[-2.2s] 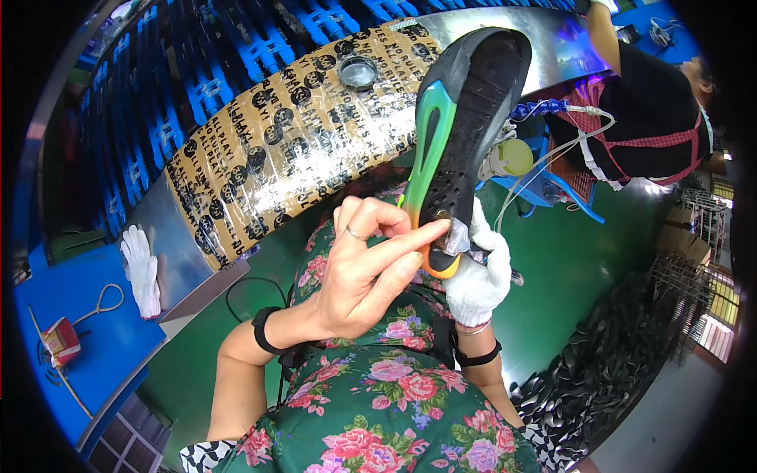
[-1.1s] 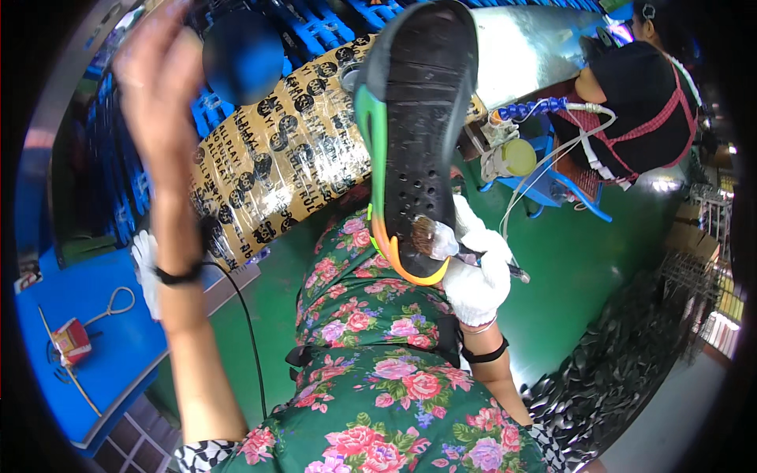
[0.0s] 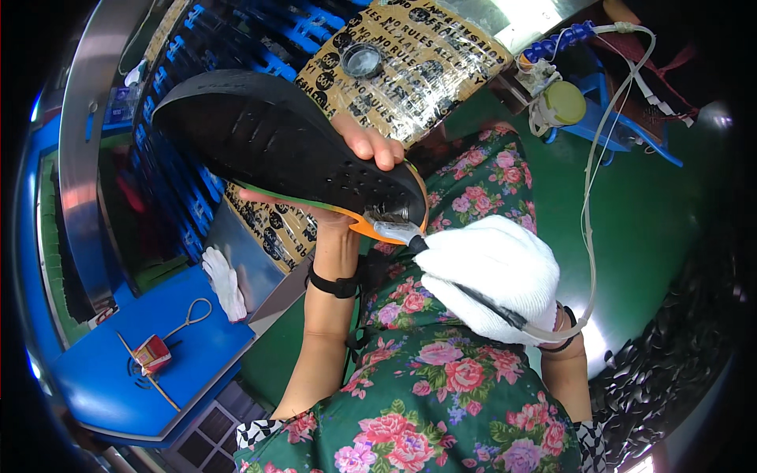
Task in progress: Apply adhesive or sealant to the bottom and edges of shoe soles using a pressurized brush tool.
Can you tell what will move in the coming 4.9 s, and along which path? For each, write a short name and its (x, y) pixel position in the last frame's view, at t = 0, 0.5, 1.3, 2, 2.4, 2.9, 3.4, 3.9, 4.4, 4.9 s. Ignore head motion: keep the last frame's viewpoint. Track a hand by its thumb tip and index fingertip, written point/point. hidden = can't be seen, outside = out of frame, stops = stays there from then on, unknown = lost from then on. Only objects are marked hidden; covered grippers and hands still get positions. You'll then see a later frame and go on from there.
black shoe sole with green and orange trim: (290, 148) (295, 137) (295, 153) (305, 143) (328, 132) (417, 130) (459, 150) (477, 177) (467, 169) (441, 144)
glue brush with feed hose: (447, 274) (422, 271) (419, 289) (463, 256) (466, 252) (455, 267) (452, 289) (453, 264) (455, 267) (504, 197)
left hand: (244, 210)/(362, 152) (260, 202)/(360, 140) (272, 222)/(358, 154) (253, 215)/(392, 157) (247, 200)/(383, 144) (298, 149)/(460, 137) (366, 119)/(470, 157) (457, 134)/(480, 178) (452, 124)/(474, 166) (391, 103)/(471, 144)
right hand: (440, 278)/(428, 259) (439, 307)/(413, 285) (433, 313)/(418, 304) (460, 275)/(458, 258) (466, 268)/(466, 254) (458, 278)/(443, 267) (457, 306)/(441, 285) (462, 293)/(443, 277) (460, 281)/(448, 267) (513, 202)/(507, 183)

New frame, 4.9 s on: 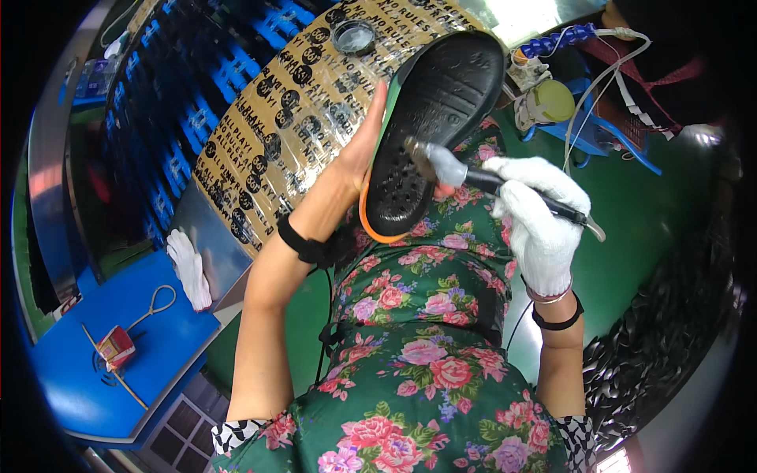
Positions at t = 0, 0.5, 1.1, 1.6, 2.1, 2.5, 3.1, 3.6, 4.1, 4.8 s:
black shoe sole with green and orange trim: (428, 130) (410, 149) (409, 139) (414, 132) (389, 117) (371, 92) (351, 86) (356, 87) (381, 76) (456, 112)
glue brush with feed hose: (497, 186) (476, 181) (478, 205) (436, 177) (460, 176) (444, 192) (447, 208) (453, 227) (428, 245) (434, 241)
left hand: (380, 85)/(458, 132) (410, 165)/(438, 169) (350, 131)/(452, 120) (377, 150)/(445, 142) (346, 128)/(434, 105) (326, 107)/(427, 82) (307, 93)/(399, 56) (293, 97)/(396, 55) (299, 89)/(426, 67) (381, 104)/(430, 112)
right hand: (505, 191)/(500, 171) (469, 185)/(470, 169) (470, 219)/(479, 198) (438, 205)/(423, 171) (459, 205)/(460, 173) (449, 210)/(442, 192) (442, 221)/(439, 208) (448, 242)/(453, 229) (427, 264)/(418, 253) (438, 273)/(425, 258)

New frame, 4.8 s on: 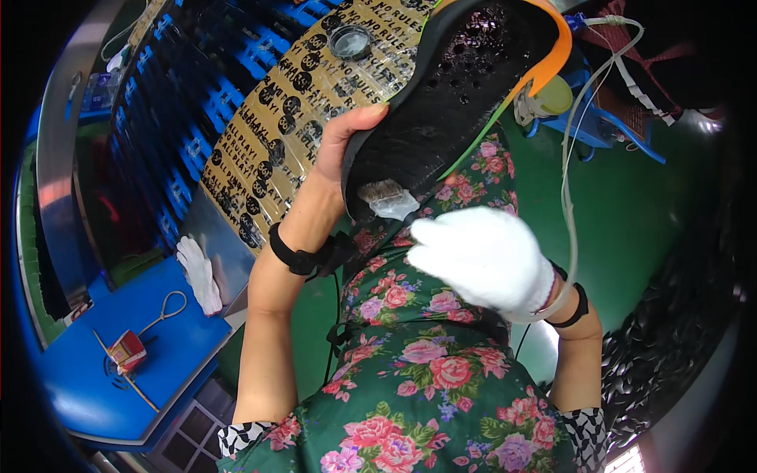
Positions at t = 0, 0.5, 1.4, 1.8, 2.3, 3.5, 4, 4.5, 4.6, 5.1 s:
black shoe sole with green and orange trim: (447, 109) (458, 145) (396, 97) (390, 99) (406, 134) hidden hidden hidden hidden hidden
glue brush with feed hose: (432, 236) (437, 257) (425, 233) (441, 250) (481, 109) (485, 157) (493, 141) (485, 101) (482, 92) (500, 90)
left hand: (373, 105)/(424, 111) (405, 123)/(438, 136) (319, 94)/(424, 84) (314, 100)/(429, 94) (362, 134)/(429, 123) unknown
right hand: (438, 268)/(423, 254) (458, 279)/(431, 266) (424, 255)/(414, 242) (433, 266)/(428, 246) (469, 114)/(459, 89) (467, 157)/(469, 140) (475, 141)/(474, 123) (468, 97)/(472, 82) (469, 93)/(472, 76) (478, 88)/(482, 73)

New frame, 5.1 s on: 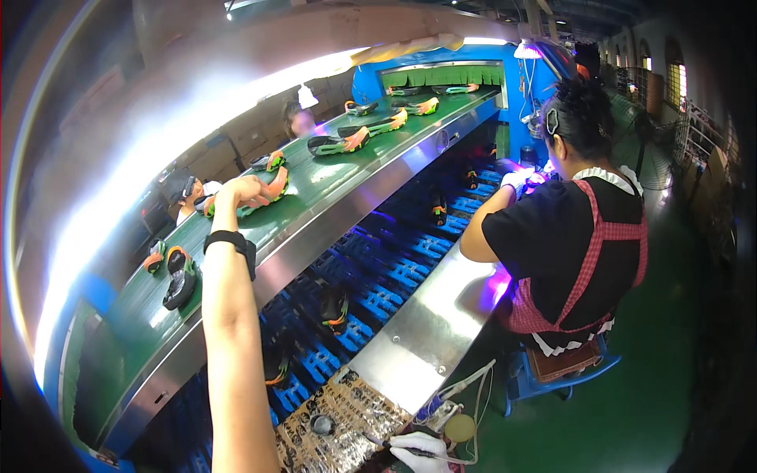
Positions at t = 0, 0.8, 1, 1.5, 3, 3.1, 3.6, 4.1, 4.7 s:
glue brush with feed hose: (408, 449) (375, 470) (373, 464) (367, 456) outside outside outside outside outside
black shoe sole with green and orange trim: (260, 193) (259, 225) (267, 224) (211, 238) outside outside outside outside outside
left hand: (266, 197)/(267, 195) (236, 234)/(229, 218) (251, 217)/(235, 208) (211, 251)/(209, 233) outside/(327, 465) outside/(327, 466) outside outside outside
right hand: (393, 451)/(395, 443) (364, 470)/(364, 462) (362, 465)/(362, 458) (362, 458)/(361, 450) outside outside outside outside outside

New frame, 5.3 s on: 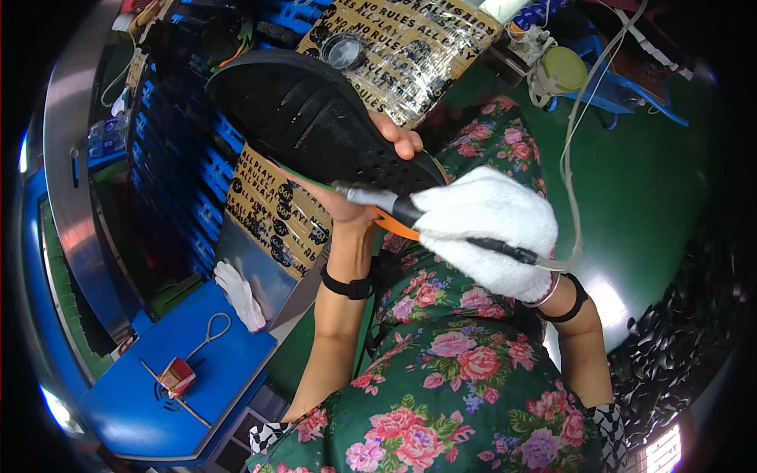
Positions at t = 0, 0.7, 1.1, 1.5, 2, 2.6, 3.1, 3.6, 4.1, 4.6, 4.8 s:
glue brush with feed hose: (432, 222) (441, 217) (449, 220) (455, 225) (449, 237) (469, 225) (448, 261) (468, 245) (472, 256) (475, 252) (483, 245)
black shoe sole with green and orange trim: (325, 136) (307, 132) (306, 135) (303, 135) (309, 128) (310, 127) (320, 120) (330, 118) stops
left hand: (263, 171)/(374, 121) (244, 175)/(352, 116) (256, 164)/(357, 122) (237, 174)/(354, 121) (265, 159)/(371, 120) (265, 155)/(375, 120) (278, 153)/(383, 114) (282, 156)/(388, 111) (285, 144)/(394, 112) (291, 149)/(391, 110) (292, 145)/(390, 108)
right hand: (434, 243)/(427, 227) (437, 235)/(437, 216) (447, 234)/(446, 218) (456, 240)/(453, 225) (451, 248)/(449, 235) (463, 243)/(463, 226) (456, 276)/(457, 267) (473, 264)/(479, 252) (470, 274)/(472, 264) (476, 265)/(478, 257) (483, 266)/(489, 255)

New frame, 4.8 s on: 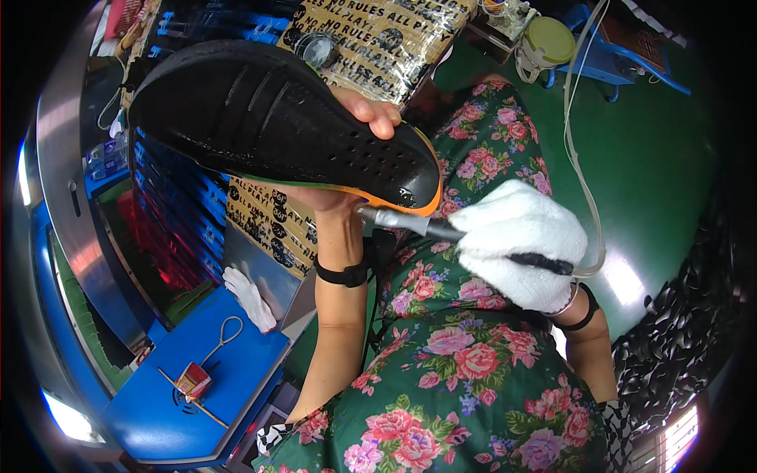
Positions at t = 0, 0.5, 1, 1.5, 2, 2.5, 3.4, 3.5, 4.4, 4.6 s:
glue brush with feed hose: (464, 238) (468, 251) (468, 231) (450, 246) (456, 287) (449, 250) (532, 146) (538, 144) (477, 177) (471, 197)
black shoe sole with green and orange trim: (284, 124) (305, 113) (321, 107) (385, 116) (439, 130) (456, 159) (446, 138) (451, 133) (418, 138) (434, 143)
left hand: (256, 159)/(346, 107) (221, 183)/(361, 89) (224, 162)/(375, 80) (265, 123)/(419, 79) (358, 99)/(445, 112) (442, 107)/(467, 151) (379, 84)/(476, 120) (383, 85)/(477, 114) (397, 136)/(418, 97) (419, 148)/(421, 108)
right hand: (467, 259)/(468, 249) (472, 254)/(470, 244) (473, 247)/(469, 240) (458, 266)/(445, 258) (467, 298)/(443, 295) (467, 278)/(439, 274) (536, 150)/(533, 128) (538, 148)/(535, 126) (480, 186)/(473, 167) (467, 210)/(458, 194)

